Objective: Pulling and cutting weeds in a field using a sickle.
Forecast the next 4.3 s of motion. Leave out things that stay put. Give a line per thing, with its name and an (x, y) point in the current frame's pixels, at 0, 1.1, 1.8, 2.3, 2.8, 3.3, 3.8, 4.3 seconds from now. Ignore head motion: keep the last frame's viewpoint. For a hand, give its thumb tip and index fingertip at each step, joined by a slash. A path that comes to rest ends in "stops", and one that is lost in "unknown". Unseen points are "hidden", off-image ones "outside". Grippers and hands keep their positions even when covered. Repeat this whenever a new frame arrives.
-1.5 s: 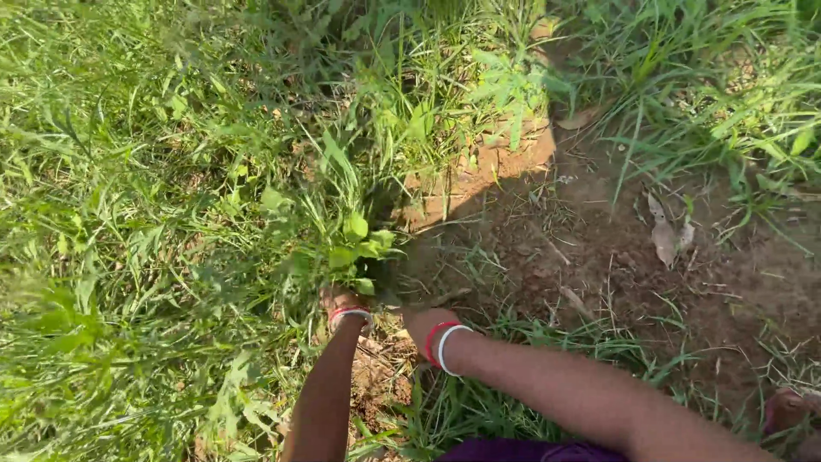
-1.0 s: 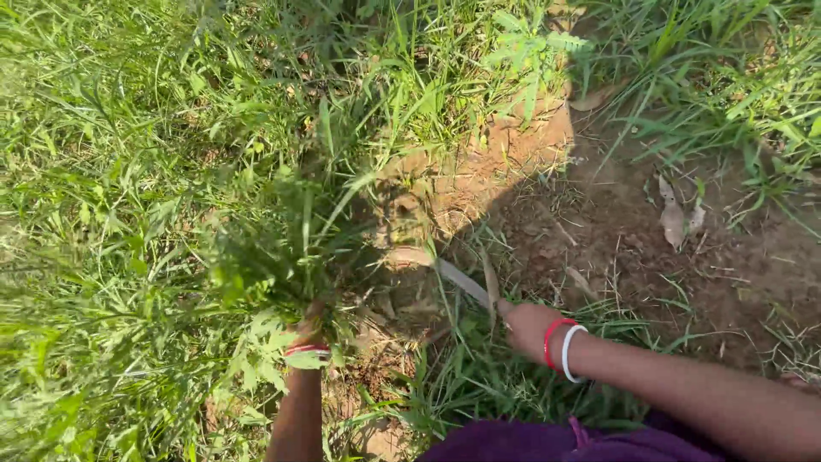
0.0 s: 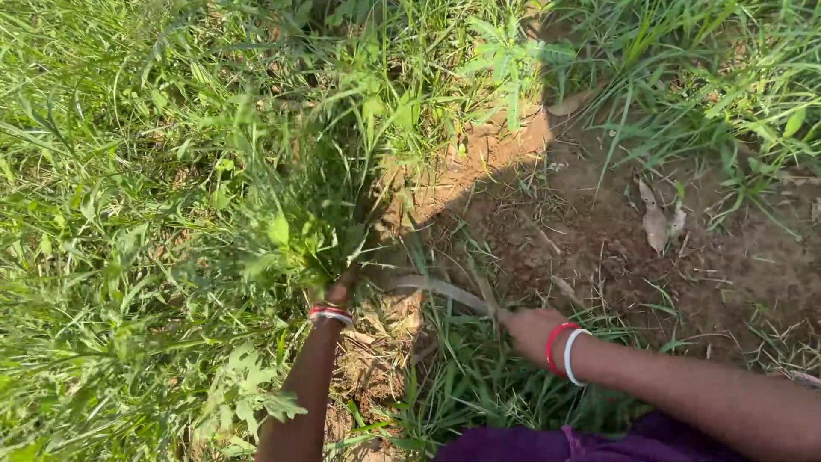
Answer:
curved metal sickle: (452, 293) hidden hidden (384, 349) (409, 244) (384, 324) (351, 362) (364, 363)
bunch of leafy weeds: (298, 237) (335, 258) (359, 278) (222, 324) (476, 268) (255, 339) (242, 334) (224, 365)
left hand: (352, 263)/(340, 264) (382, 302)/(362, 279) (344, 335)/(335, 322) (303, 352)/(300, 343) (454, 309)/(453, 297) (303, 369)/(314, 388) (309, 361)/(278, 358) (250, 385)/(231, 400)
right hand: (521, 334)/(504, 316) (410, 282)/(419, 286) (417, 298)/(413, 292) (450, 355)/(430, 340) (508, 311)/(501, 291) (437, 357)/(423, 337) (413, 381)/(401, 371) (414, 389)/(414, 374)

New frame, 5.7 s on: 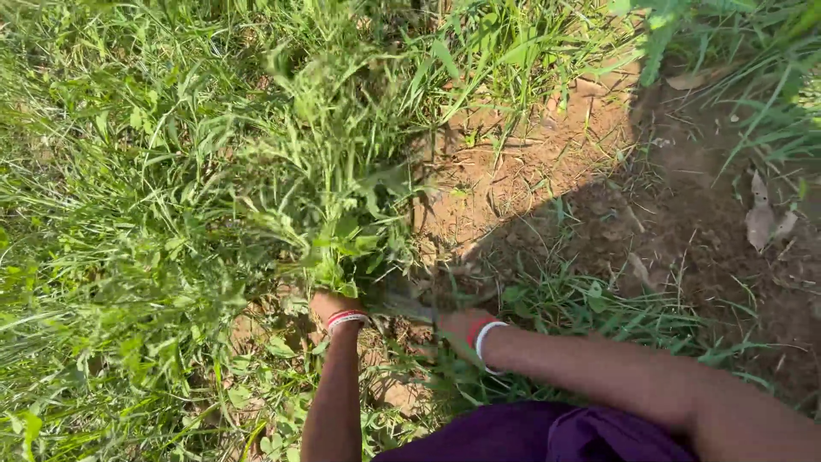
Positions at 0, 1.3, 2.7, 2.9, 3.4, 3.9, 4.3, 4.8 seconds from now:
curved metal sickle: (408, 308) (795, 158) (697, 167) (648, 158) (685, 153) (715, 165) (751, 235) (689, 212)
bunch of leafy weeds: (331, 231) outside outside outside outside outside hidden hidden
right hand: (461, 344)/(442, 318) outside (702, 214)/(703, 220) (661, 212)/(655, 210) (706, 198)/(710, 187) (760, 255)/(767, 249) (745, 324)/(764, 305) (673, 276)/(691, 262)

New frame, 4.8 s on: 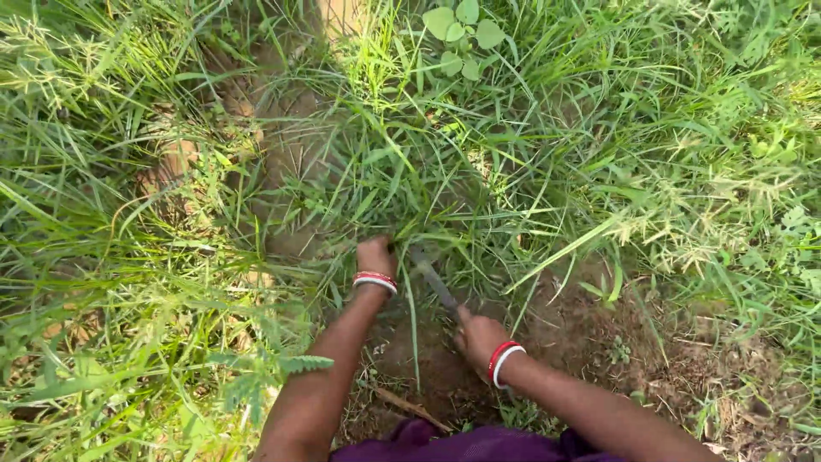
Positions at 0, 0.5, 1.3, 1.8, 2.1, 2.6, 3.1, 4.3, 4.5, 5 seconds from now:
curved metal sickle: (436, 282) (443, 290) (481, 329) (445, 298) (410, 283) (454, 317) (371, 299) (432, 341) (468, 306) (453, 276)
bunch of long grass blades: (391, 218) (401, 220) (384, 259) (344, 257) (335, 239) (342, 285) (280, 263) (313, 286) (317, 263) (324, 242)
left hand: (389, 248)/(389, 245) (396, 247)/(397, 246) (397, 292)/(391, 296) (346, 271)/(354, 279) (345, 255)/(341, 249) (367, 313)/(365, 321) (322, 273)/(317, 277) (349, 297)/(346, 316) (362, 276)/(363, 292) (348, 251)/(340, 249)
right hand: (458, 336)/(462, 315) (468, 341)/(469, 318) (518, 395)/(518, 367) (475, 356)/(474, 333) (444, 328)/(434, 305) (501, 373)/(497, 359) (414, 345)/(401, 319) (475, 394)/(465, 368) (489, 369)/(495, 354) (470, 327)/(476, 314)

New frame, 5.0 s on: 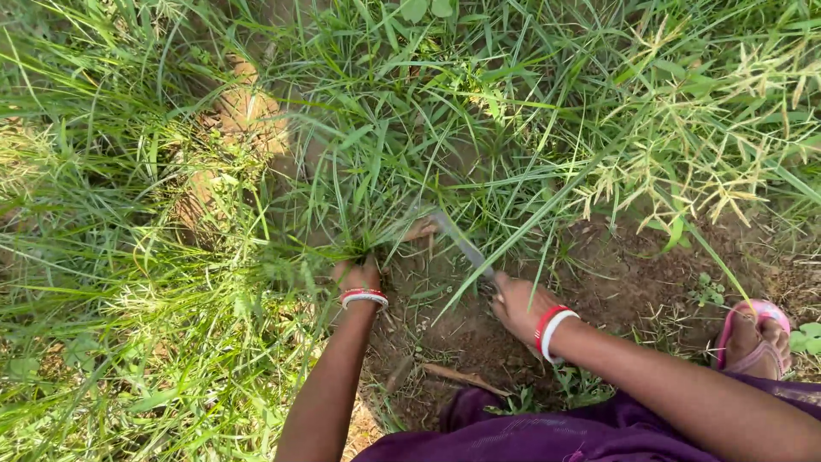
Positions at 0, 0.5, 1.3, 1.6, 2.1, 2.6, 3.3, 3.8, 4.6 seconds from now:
curved metal sickle: (470, 252) (432, 260) (413, 249) (446, 284) (354, 245) (434, 280) (516, 235) (585, 225) (514, 241)
bunch of long grass blades: (344, 246) (338, 206) (340, 200) (242, 257) (267, 199) (315, 194) (312, 108) (390, 233) (414, 208)
left hand: (369, 249)/(362, 248) (358, 223)/(355, 227) (359, 231)/(350, 230) (281, 246)/(278, 247) (294, 220)/(292, 226) (340, 214)/(336, 212) (358, 135)/(344, 116) (396, 282)/(399, 272) (431, 241)/(425, 246)
right hand: (499, 300)/(504, 285) (465, 292)/(454, 271) (456, 295)/(450, 277) (506, 350)/(498, 322) (393, 280)/(380, 259) (494, 327)/(486, 307) (595, 268)/(572, 242) (658, 264)/(634, 236) (570, 277)/(551, 256)

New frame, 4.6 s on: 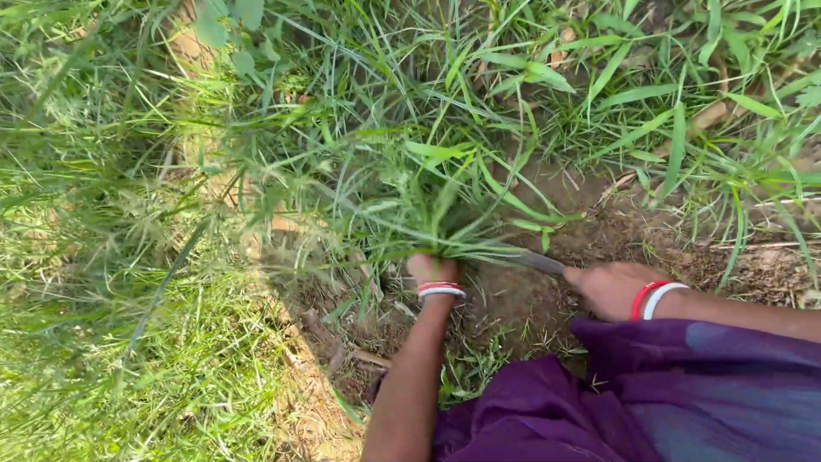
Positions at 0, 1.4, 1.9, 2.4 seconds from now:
curved metal sickle: (534, 261) (560, 271) (508, 241) (478, 257)
bunch of long grass blades: (426, 225) (384, 243) (381, 275) (380, 231)
left hand: (443, 258)/(438, 263) (417, 271)/(413, 268) (407, 287)/(398, 287) (413, 247)/(406, 254)
right hand: (596, 299)/(574, 276) (637, 316)/(612, 294) (570, 275)/(546, 251) (544, 284)/(520, 266)

